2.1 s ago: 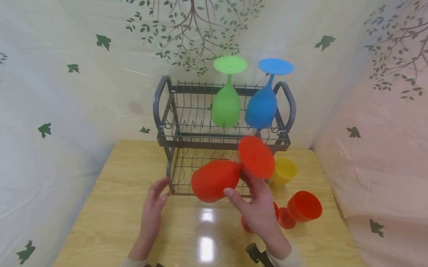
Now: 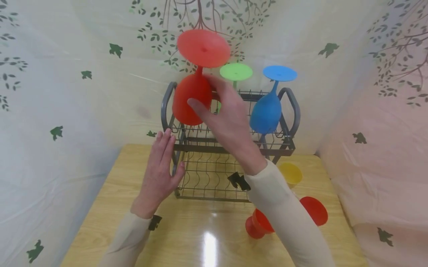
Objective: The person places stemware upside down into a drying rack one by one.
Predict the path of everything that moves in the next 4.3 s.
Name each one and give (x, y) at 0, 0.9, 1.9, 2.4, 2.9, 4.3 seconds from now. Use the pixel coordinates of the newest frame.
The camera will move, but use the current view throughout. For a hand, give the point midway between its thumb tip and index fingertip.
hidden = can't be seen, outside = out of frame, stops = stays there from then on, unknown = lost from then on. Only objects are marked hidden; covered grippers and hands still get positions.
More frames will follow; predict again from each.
red plastic wine glass: (195, 89) (190, 96) (193, 101) stops
right hand: (197, 87) (192, 94) (196, 99) (196, 94) (201, 93) (277, 138)

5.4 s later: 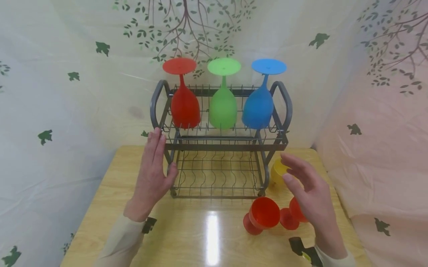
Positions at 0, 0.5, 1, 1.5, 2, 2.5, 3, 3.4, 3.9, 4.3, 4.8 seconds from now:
red plastic wine glass: (261, 216) (261, 216) (261, 216) (261, 216) (261, 216) (265, 211) (250, 207) (238, 201) (224, 198) (219, 199) (212, 196)
left hand: (168, 149) (191, 165) (238, 193) (269, 215) (275, 213) (270, 211) (255, 209) (238, 199) (215, 191) (203, 190) (195, 189)
right hand: (284, 165) (293, 173) (297, 178) (303, 183) (309, 188) (307, 190) (300, 190) (293, 191) (282, 192) (275, 192) (266, 192)

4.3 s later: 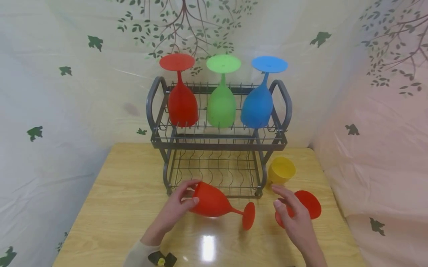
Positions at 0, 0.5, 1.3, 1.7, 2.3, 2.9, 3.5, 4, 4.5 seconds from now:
red plastic wine glass: (217, 202) (212, 199) (213, 195) (218, 194) (224, 194) (225, 193) (235, 188) (243, 183) (246, 181)
left hand: (200, 190) (192, 189) (194, 190) (199, 190) (204, 191) (207, 193) (195, 194) (181, 186) (175, 183)
right hand: (273, 193) (264, 193) (257, 193) (245, 194) (235, 196) (230, 194) (241, 188) (248, 183) (249, 181)

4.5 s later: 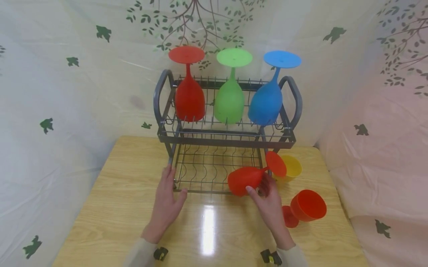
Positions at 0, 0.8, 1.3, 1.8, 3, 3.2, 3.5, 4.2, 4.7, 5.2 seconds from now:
red plastic wine glass: (251, 178) (251, 171) stops
right hand: (255, 178) (252, 169) (252, 168) (251, 168) (257, 172) (261, 175) (273, 180) (321, 193) (320, 196) (315, 201)

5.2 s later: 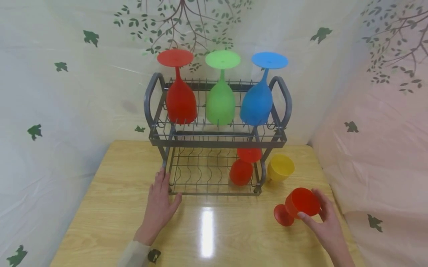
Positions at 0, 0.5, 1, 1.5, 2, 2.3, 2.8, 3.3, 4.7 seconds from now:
red plastic wine glass: (298, 206) (298, 205) (290, 205) (274, 205) (257, 203) (248, 202) (236, 203) (229, 202) (221, 202)
left hand: (175, 183) (176, 184) (177, 185) (181, 187) (184, 190) (189, 190) (201, 193) (215, 199) (220, 201)
right hand: (308, 199) (307, 201) (300, 202) (285, 200) (269, 197) (262, 195) (251, 192) (247, 190) (240, 188)

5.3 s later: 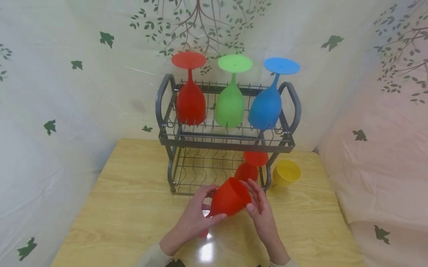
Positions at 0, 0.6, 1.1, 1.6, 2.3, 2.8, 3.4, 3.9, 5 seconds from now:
red plastic wine glass: (225, 202) (219, 200) (216, 203) (216, 207) (219, 211) (219, 210) (218, 207) (218, 202) (220, 179)
left hand: (224, 199) (217, 196) (213, 196) (215, 199) (218, 203) (216, 202) (199, 190) (177, 181) (167, 184)
right hand: (248, 189) (257, 192) (248, 199) (236, 208) (231, 211) (230, 209) (230, 204) (228, 197) (221, 182)

